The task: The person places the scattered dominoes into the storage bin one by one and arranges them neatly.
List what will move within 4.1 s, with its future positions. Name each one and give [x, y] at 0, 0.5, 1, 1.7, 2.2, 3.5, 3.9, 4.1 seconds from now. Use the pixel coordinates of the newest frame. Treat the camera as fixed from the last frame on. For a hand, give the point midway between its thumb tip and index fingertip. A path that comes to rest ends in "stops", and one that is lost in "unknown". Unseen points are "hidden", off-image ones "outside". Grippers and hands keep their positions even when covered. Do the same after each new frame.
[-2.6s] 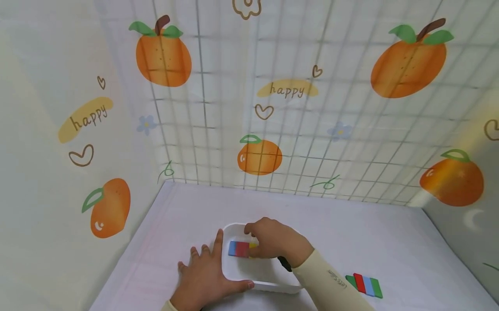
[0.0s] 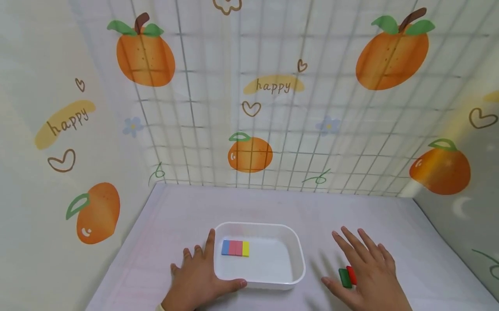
right hand: [340, 251] [350, 259] [353, 268] stops

